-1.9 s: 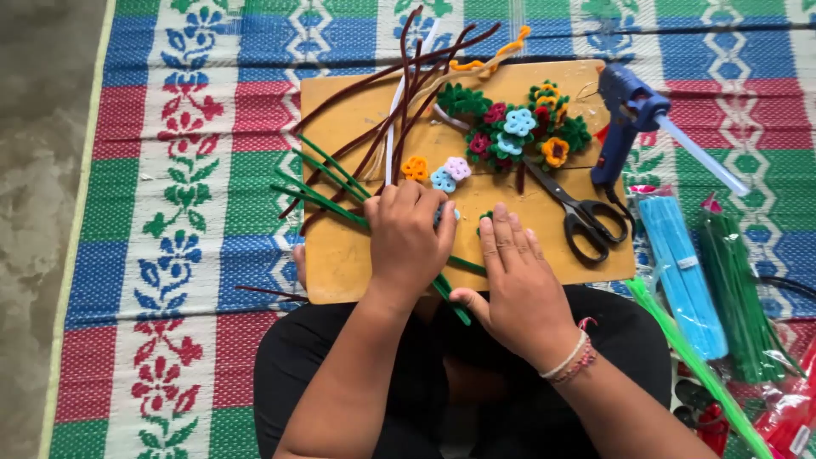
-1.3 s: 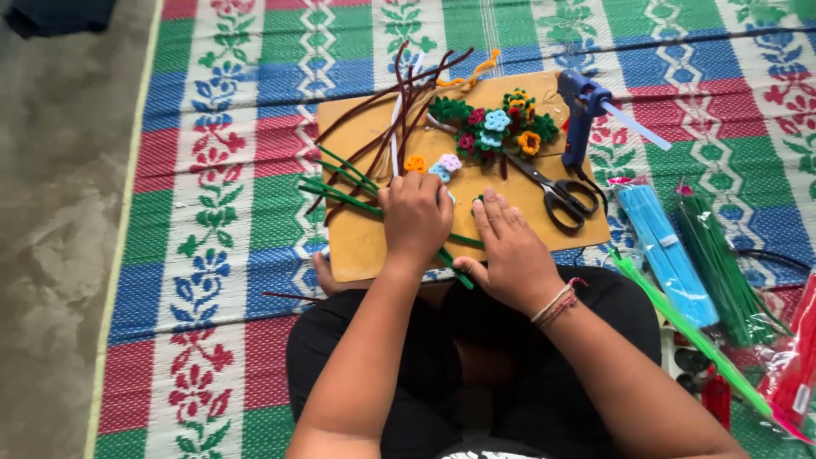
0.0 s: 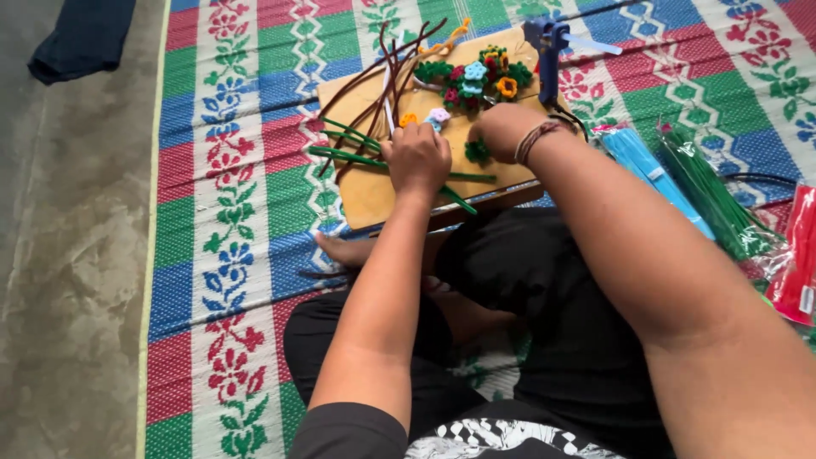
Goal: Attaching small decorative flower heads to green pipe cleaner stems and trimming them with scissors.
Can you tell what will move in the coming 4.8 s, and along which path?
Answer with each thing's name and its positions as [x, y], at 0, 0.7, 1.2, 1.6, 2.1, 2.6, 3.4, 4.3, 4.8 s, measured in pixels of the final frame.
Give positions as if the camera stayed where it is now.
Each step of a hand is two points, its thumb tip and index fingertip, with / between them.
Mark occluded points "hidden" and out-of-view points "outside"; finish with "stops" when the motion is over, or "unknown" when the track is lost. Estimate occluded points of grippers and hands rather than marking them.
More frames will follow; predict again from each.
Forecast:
lilac pipe cleaner flower with green leaves: [478, 152] [480, 150] [502, 136] [495, 134] [491, 124] [494, 120] [499, 123] [518, 142] [519, 143]
left hand: [437, 136]/[430, 138] [438, 136]/[430, 134] [450, 143]/[443, 139] [446, 136]/[440, 128] [437, 117]/[432, 110] [438, 112]/[435, 100] [488, 108]/[488, 80] [510, 140]/[509, 132] [505, 138]/[506, 134]
right hand: [492, 141]/[478, 144] [488, 162]/[486, 137] [510, 144]/[509, 129] [498, 157]/[500, 127] [494, 131]/[503, 119] [517, 105]/[523, 111] [496, 136]/[495, 114] [520, 136]/[514, 128] [521, 130]/[518, 128]

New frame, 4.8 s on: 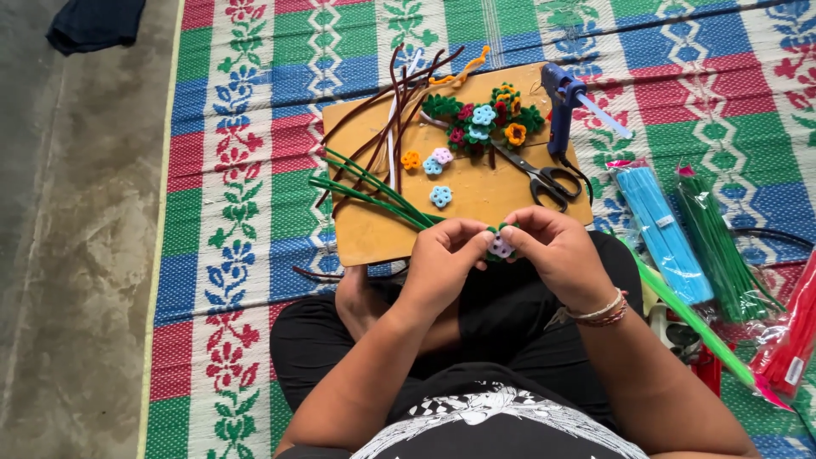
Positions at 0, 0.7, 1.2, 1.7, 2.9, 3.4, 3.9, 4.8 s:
lilac pipe cleaner flower with green leaves: [501, 244] [510, 242] [514, 244] [502, 244] [498, 238] [495, 239] stops
left hand: [488, 237]/[491, 229] [490, 240]/[495, 232] [506, 249]/[501, 234] [498, 247]/[493, 236] [493, 244]/[486, 243] [489, 242]/[482, 241] [484, 237]/[475, 239] [488, 240]/[475, 228]
right hand: [504, 231]/[503, 226] [535, 227]/[520, 220] [522, 246]/[519, 229] [501, 265]/[502, 223] [497, 261]/[499, 214] [505, 260]/[506, 206] [497, 257]/[513, 214] [503, 246]/[510, 230]

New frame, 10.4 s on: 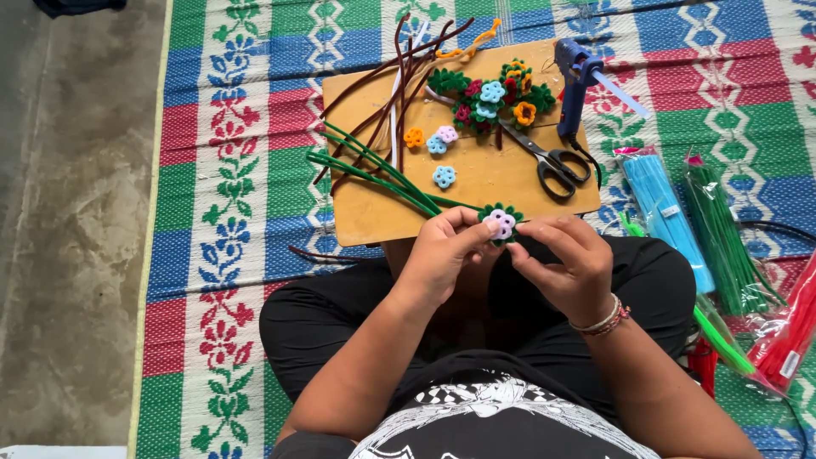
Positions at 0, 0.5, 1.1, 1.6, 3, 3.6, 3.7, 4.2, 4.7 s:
right hand: [509, 234]/[518, 226] [512, 236]/[528, 202] [514, 230]/[512, 222] [511, 232]/[507, 223] stops

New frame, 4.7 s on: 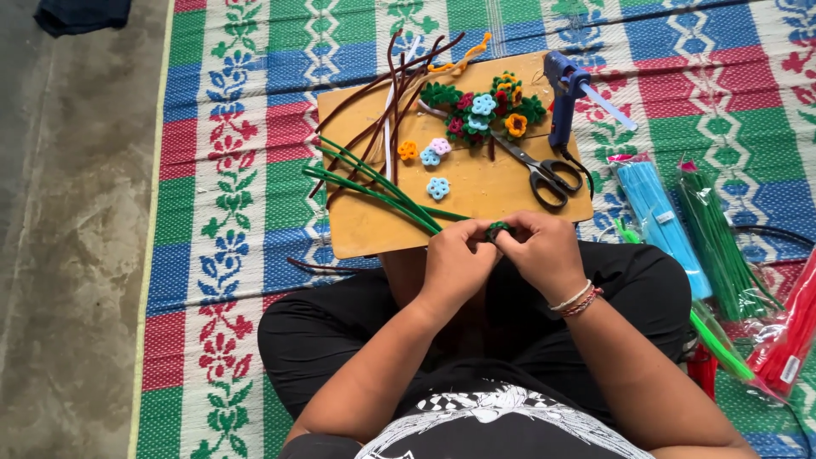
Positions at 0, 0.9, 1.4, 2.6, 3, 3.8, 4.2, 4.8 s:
lilac pipe cleaner flower with green leaves: [497, 231] [495, 225] [485, 210] [500, 199] [498, 203] [509, 179] [515, 110] [505, 110]
left hand: [488, 247]/[498, 226] [490, 232]/[488, 218] [474, 213]/[472, 208] [471, 209]/[475, 193] [478, 205]/[478, 187] [467, 204]/[465, 193] [448, 205]/[455, 193] [418, 193]/[430, 178]
right hand: [499, 236]/[498, 228] [504, 231]/[501, 210] [531, 195]/[522, 197] [517, 199]/[508, 198] [512, 214]/[514, 196] [517, 187]/[521, 168] [518, 132]/[528, 126] [480, 189]/[481, 185]

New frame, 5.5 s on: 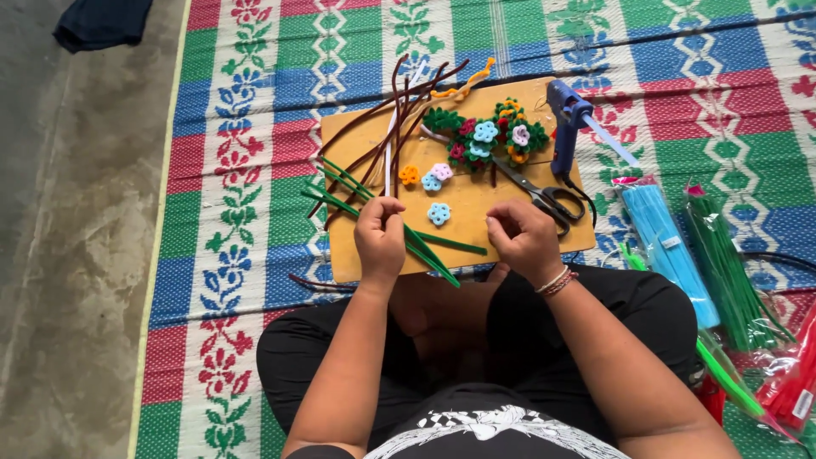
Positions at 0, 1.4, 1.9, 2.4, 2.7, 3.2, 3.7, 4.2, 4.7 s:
single green pipe cleaner: [398, 228] [398, 228] [398, 228] [398, 228] [391, 220] [404, 214] [406, 210] stops
left hand: [396, 224]/[407, 214] [419, 218]/[415, 222] [405, 225]/[415, 209] [401, 224]/[404, 209] [392, 210]/[400, 202] [405, 223]/[407, 221] stops
right hand: [486, 219]/[488, 217] [485, 229]/[486, 227] [480, 230]/[486, 230] [484, 230]/[488, 228] [465, 253]/[471, 241] [483, 235]/[484, 231] [493, 230]/[489, 220] [507, 221]/[495, 215] [507, 232]/[488, 222]

